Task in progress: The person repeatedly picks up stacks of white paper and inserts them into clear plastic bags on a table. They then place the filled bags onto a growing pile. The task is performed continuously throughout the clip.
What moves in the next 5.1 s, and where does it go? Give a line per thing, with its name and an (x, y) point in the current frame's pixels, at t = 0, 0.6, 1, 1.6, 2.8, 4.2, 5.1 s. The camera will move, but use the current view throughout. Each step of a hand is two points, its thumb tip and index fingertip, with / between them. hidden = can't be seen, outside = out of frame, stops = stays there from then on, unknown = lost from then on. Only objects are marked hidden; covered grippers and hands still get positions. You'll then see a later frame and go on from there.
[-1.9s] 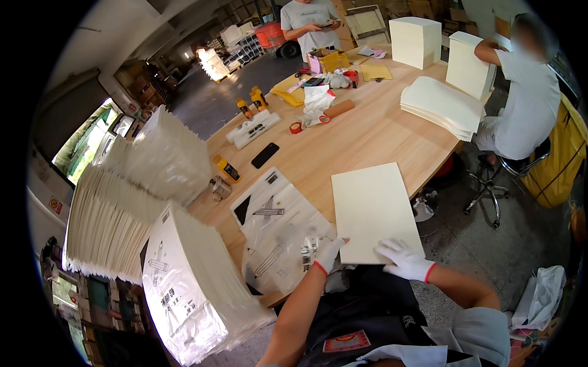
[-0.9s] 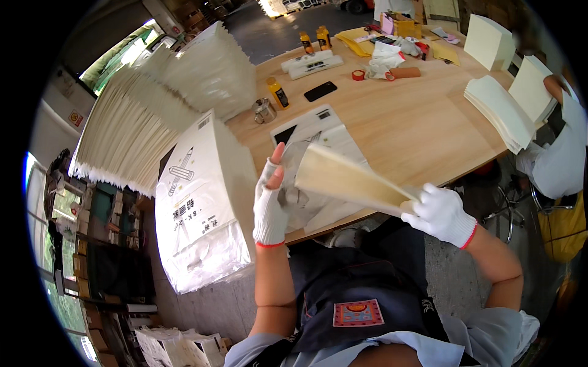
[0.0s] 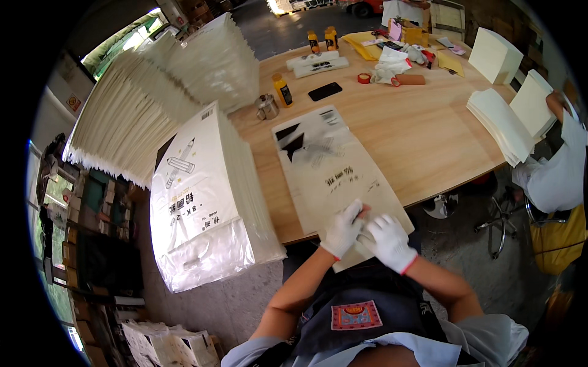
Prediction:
thin stack of white paper: (342, 188) (346, 224) (349, 199) (324, 192) (188, 161) stops
clear printed plastic bag: (335, 179) (346, 220) (349, 206) (323, 199) (290, 94) stops
left hand: (363, 218)/(368, 211) (318, 289)/(316, 290) (316, 273)/(309, 273) (318, 247)/(313, 244) (315, 260)/(313, 249) (330, 253)/(327, 253) (326, 277)/(323, 279)
right hand: (365, 241)/(366, 229) (402, 278)/(409, 276) (401, 261)/(408, 263) (370, 233)/(363, 230) (383, 248)/(380, 249) (420, 306)/(419, 308) (445, 309)/(444, 314)

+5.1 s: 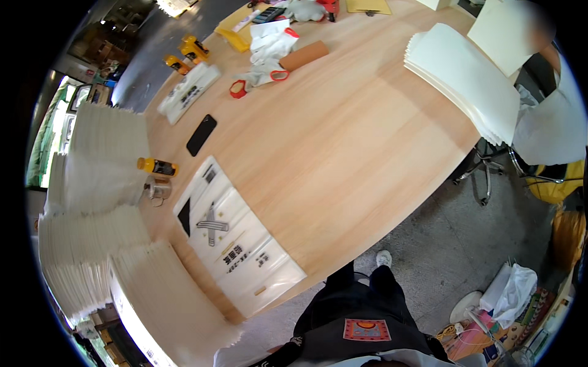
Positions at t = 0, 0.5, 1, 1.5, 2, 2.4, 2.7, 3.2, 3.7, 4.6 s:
large fanned stack of white paper: (464, 81) (464, 81) (464, 81) (464, 81) (458, 82) (448, 90) (449, 90) (430, 109) (374, 143) (351, 161)
left hand: (297, 315)/(297, 314) (298, 307)/(298, 307) (295, 300)/(295, 297) (392, 174)/(396, 173) (422, 117)/(426, 118) (434, 116)/(433, 114) (432, 112)/(429, 115) (399, 133)/(394, 134) (342, 171)/(336, 168) (300, 279)/(289, 272)
right hand: (431, 304)/(432, 304) (432, 317)/(434, 317) (427, 300)/(428, 300) (439, 263)/(445, 262) (499, 78)/(499, 84) (485, 69)/(475, 78) (481, 69)/(470, 76) (474, 94)/(467, 95) (427, 124)/(433, 122) (404, 138)/(412, 131)

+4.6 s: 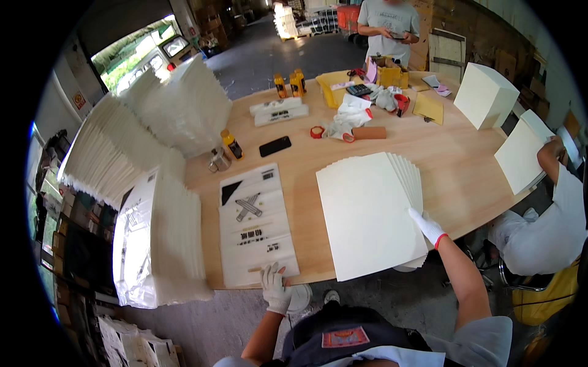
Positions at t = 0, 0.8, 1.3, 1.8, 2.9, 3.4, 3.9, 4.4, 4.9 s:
clear printed plastic bag: (254, 225) (254, 225) (254, 225) (254, 225) (257, 223) (258, 245) (258, 265) (254, 239) (254, 236)
left hand: (288, 281)/(285, 269) (289, 277)/(282, 267) (288, 275)/(284, 263) (271, 269)/(265, 263) (259, 241)/(262, 245) (239, 230)/(245, 219) (278, 320)/(285, 319) (284, 279)/(291, 276) (307, 274)/(314, 270)
right hand: (411, 211)/(420, 214) (408, 208)/(420, 211) (446, 216)/(444, 213) (375, 322)/(376, 320) (261, 244)/(259, 245) (298, 272)/(309, 281) (263, 272)/(268, 267) (349, 273)/(359, 262) (360, 267)/(361, 260)

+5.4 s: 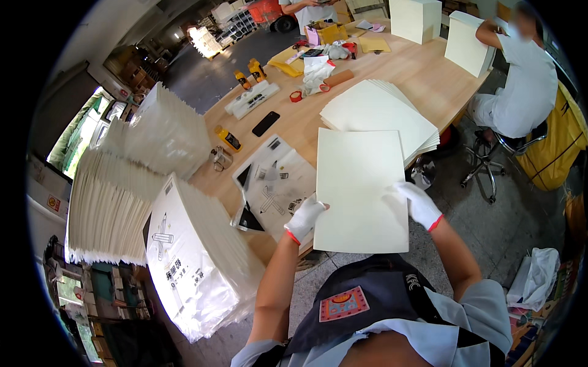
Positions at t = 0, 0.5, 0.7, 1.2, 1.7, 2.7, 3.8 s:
clear printed plastic bag: (276, 197) (286, 207) (277, 201) (295, 174) (311, 215) (317, 220) (189, 262)
thin stack of white paper: (361, 191) (353, 178) (324, 205) (303, 181) (312, 217) (312, 214) (180, 257)
left hand: (333, 206)/(332, 198) (292, 195)/(294, 181) (261, 199)/(259, 179) (352, 232)/(360, 220) (347, 260)/(346, 246) (306, 273)/(307, 272) (175, 320)/(169, 311)
right hand: (398, 189)/(390, 186) (374, 209)/(380, 202) (367, 221)/(371, 209) (322, 209)/(320, 198) (366, 222)/(368, 217) (374, 222)/(374, 222) (200, 243)/(209, 219)

